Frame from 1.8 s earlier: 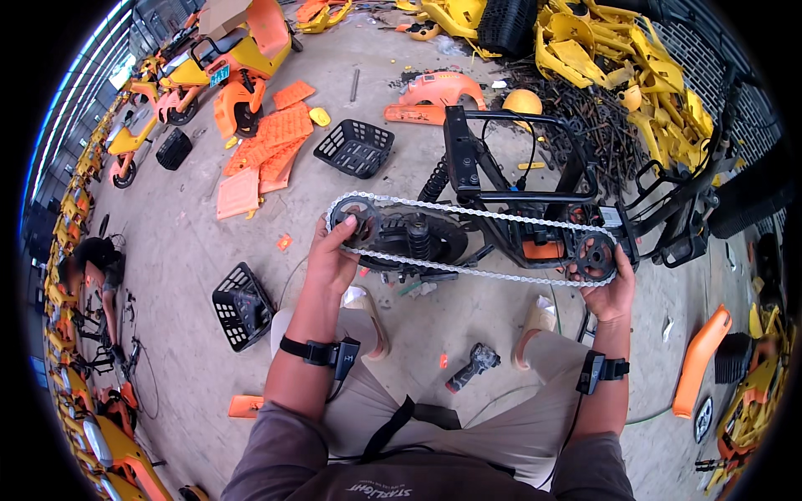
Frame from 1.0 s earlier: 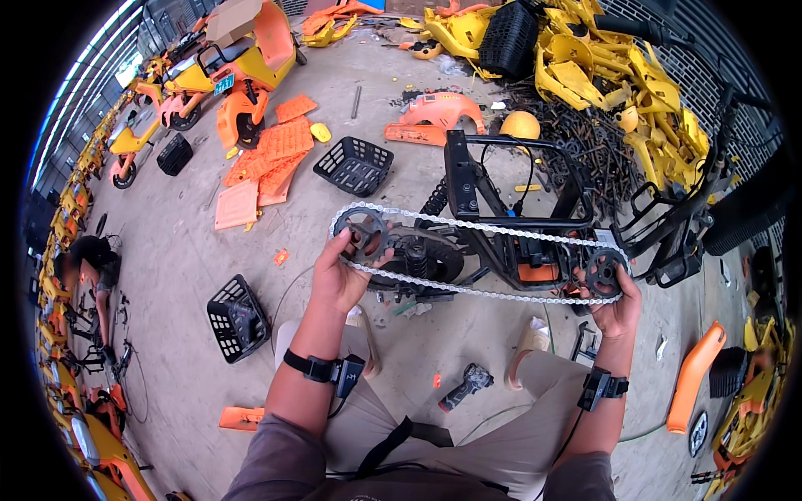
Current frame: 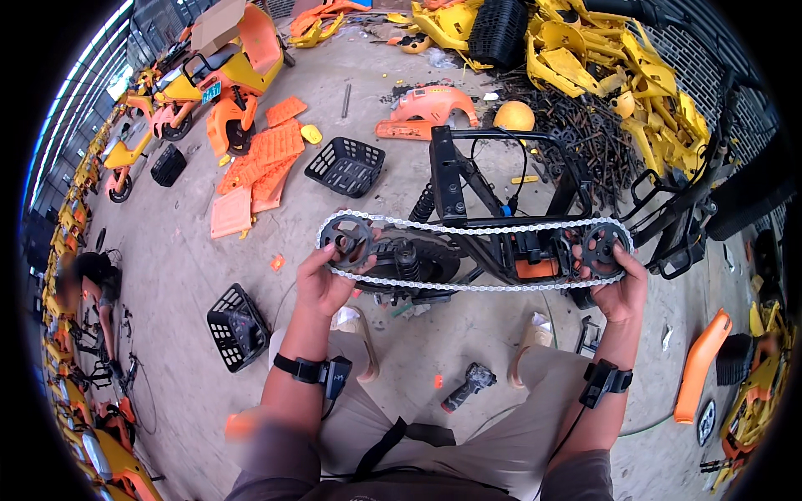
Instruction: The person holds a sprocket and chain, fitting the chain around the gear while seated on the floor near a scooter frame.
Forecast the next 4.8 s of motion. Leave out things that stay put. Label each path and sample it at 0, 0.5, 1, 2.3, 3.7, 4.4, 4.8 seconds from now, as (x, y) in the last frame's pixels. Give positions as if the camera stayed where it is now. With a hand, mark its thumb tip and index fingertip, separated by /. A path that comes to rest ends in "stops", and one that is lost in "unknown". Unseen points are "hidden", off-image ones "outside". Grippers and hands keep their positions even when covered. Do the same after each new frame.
dark metal sprocket: (347, 240) (326, 225) (336, 233) (369, 246) (331, 223) (326, 226) (328, 242)
dark metal sprocket: (605, 248) (596, 228) (595, 234) (607, 243) (599, 221) (593, 230) (589, 251)
silver chain loop: (475, 258) (463, 236) (468, 237) (487, 243) (460, 224) (459, 228) (458, 247)
left hand: (328, 244)/(344, 213) (314, 232)/(319, 202) (329, 229)/(334, 214) (365, 244)/(375, 224) (325, 222)/(333, 205) (316, 226)/(321, 208) (319, 240)/(322, 223)
right hand: (619, 243)/(604, 232) (610, 229)/(594, 209) (604, 229)/(592, 216) (612, 242)/(604, 227) (604, 218)/(603, 205) (599, 226)/(598, 214) (595, 248)/(592, 234)

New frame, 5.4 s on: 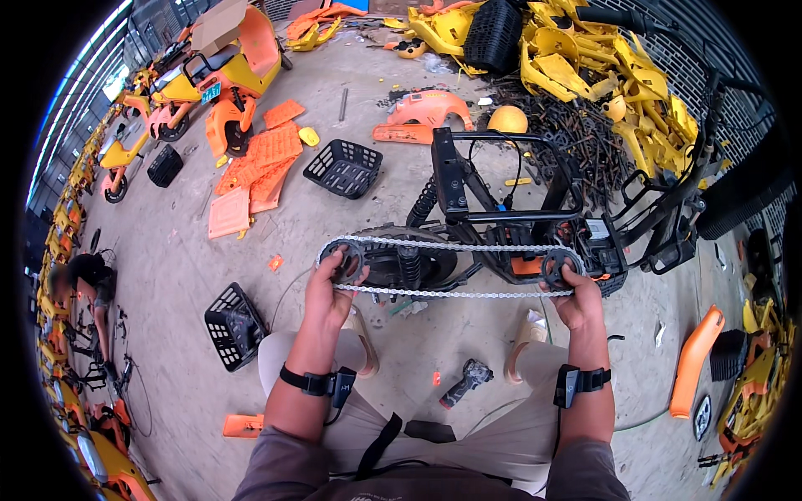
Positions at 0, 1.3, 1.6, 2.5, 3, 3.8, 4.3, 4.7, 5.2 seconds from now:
dark metal sprocket: (342, 261) (360, 229) (355, 229) (304, 318) (305, 321) (288, 325) (297, 317) (302, 317) (296, 325)
dark metal sprocket: (561, 269) (557, 239) (557, 243) (541, 312) (538, 311) (525, 333) (529, 322) (535, 327) (538, 335)
silver chain loop: (451, 271) (459, 250) (457, 251) (423, 325) (421, 326) (412, 340) (417, 331) (422, 335) (418, 346)
left hand: (337, 255)/(345, 248) (352, 219)/(360, 215) (349, 220)/(358, 216) (295, 313)/(300, 299) (298, 319)/(299, 302) (278, 328)/(281, 310) (270, 316)/(287, 300) (270, 317)/(291, 300) (265, 328)/(289, 299)
right hand: (565, 267)/(565, 258) (563, 225)/(556, 225) (565, 227)/(560, 227) (548, 301)/(542, 292) (543, 300)/(537, 294) (536, 321)/(526, 310) (540, 312)/(530, 303) (544, 316)/(534, 306) (557, 318)/(537, 311)

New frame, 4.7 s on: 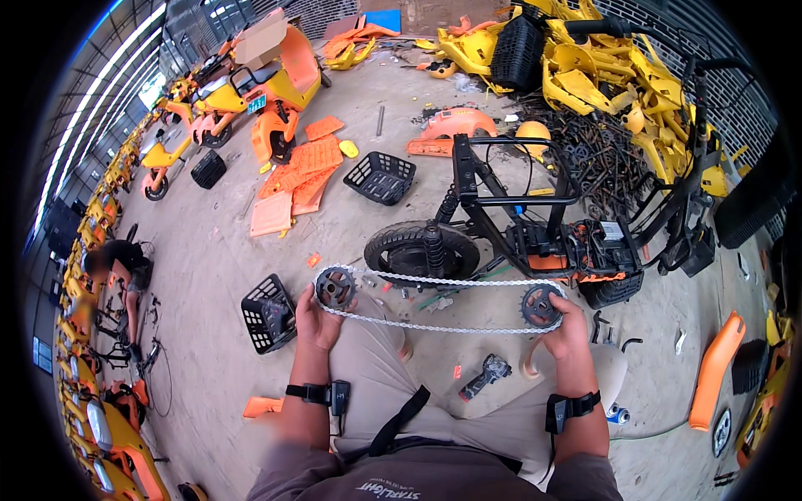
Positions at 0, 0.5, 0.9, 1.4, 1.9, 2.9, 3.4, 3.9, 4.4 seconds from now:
left hand: (308, 285)/(327, 273) (303, 292)/(326, 271) (329, 296)/(336, 276) stops

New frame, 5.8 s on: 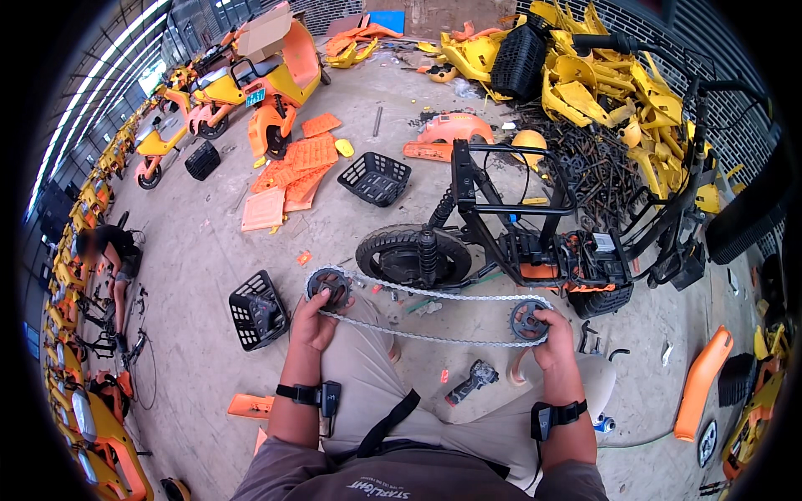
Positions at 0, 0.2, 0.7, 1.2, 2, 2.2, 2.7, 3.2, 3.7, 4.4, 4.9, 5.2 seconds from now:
dark metal sprocket: (328, 289) (329, 289) (328, 289) (330, 289) (326, 289) (326, 290) (326, 288) (333, 285) (328, 214) (436, 191) (458, 204) (455, 252)
dark metal sprocket: hidden (530, 321) (530, 321) (533, 319) (531, 316) (533, 316) (539, 309) (548, 308) (563, 276) (458, 313) (435, 319) (477, 331)
silver chain loop: (429, 316) (429, 316) (428, 315) (430, 314) (429, 312) (430, 312) (437, 306) (441, 303) (450, 253) (443, 246) (443, 252) (467, 287)
left hand: (325, 291)/(332, 275) (325, 291)/(332, 275) (326, 291)/(332, 274) (326, 290)/(333, 275) (322, 292)/(328, 274) (322, 292)/(329, 274) (322, 292)/(329, 273) (328, 286)/(334, 271) (330, 217)/(334, 189) (460, 210)/(445, 160) (479, 234)/(462, 171) (470, 273)/(463, 221)

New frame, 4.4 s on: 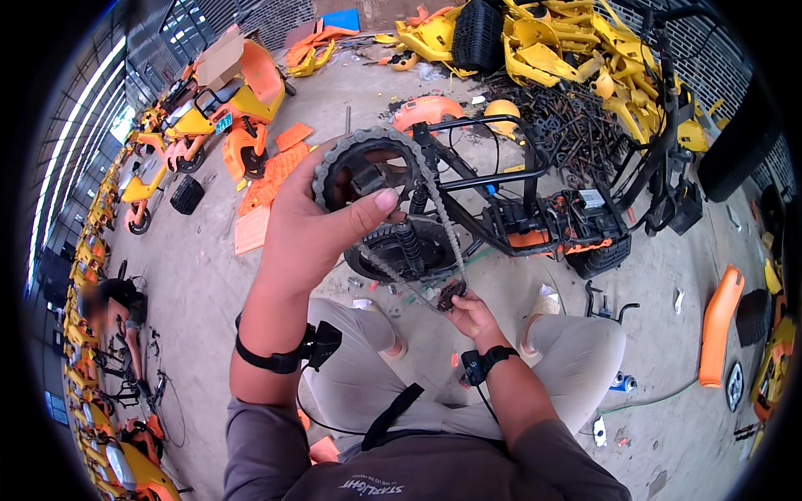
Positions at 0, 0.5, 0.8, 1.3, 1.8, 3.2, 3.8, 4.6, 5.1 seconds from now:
dark metal sprocket: (370, 179) (395, 187) (413, 236) (450, 276) stops
dark metal sprocket: (451, 296) (430, 305) (451, 313) (459, 305) hidden hidden hidden hidden hidden
silver chain loop: (414, 232) (416, 238) (431, 269) (456, 285) (453, 273) stops
left hand: (393, 192)/(377, 146) (420, 213)/(397, 153) (430, 254)/(417, 203) (460, 295)/(461, 267) (458, 292)/(462, 267) (458, 290)/(456, 267) (461, 292)/(457, 272) (453, 289)/(450, 268) (451, 290)/(451, 273)
right hand: (455, 296)/(451, 282) (445, 308)/(435, 286) (479, 261)/(476, 243) (483, 247)/(476, 237) (491, 261)/(478, 247) (470, 276)/(465, 265) (471, 275)/(470, 267) stops

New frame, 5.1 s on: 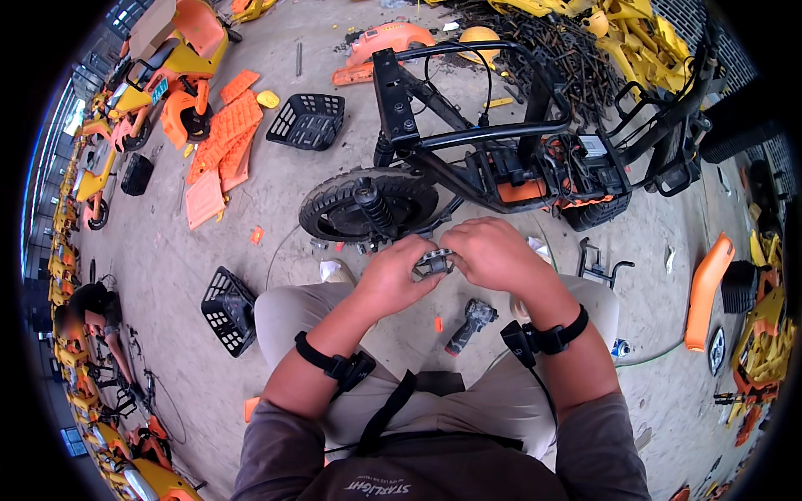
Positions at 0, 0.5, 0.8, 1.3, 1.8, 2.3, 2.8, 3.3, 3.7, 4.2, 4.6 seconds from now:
dark metal sprocket: (434, 263) (435, 265) (436, 265) (440, 268) (441, 269) (442, 271) (442, 271) (442, 271) (442, 270) (446, 270) (455, 262)
silver chain loop: (434, 257) (435, 258) (436, 260) (441, 263) (441, 265) (442, 266) (442, 265) (442, 266) (442, 265) (447, 265) (456, 258)

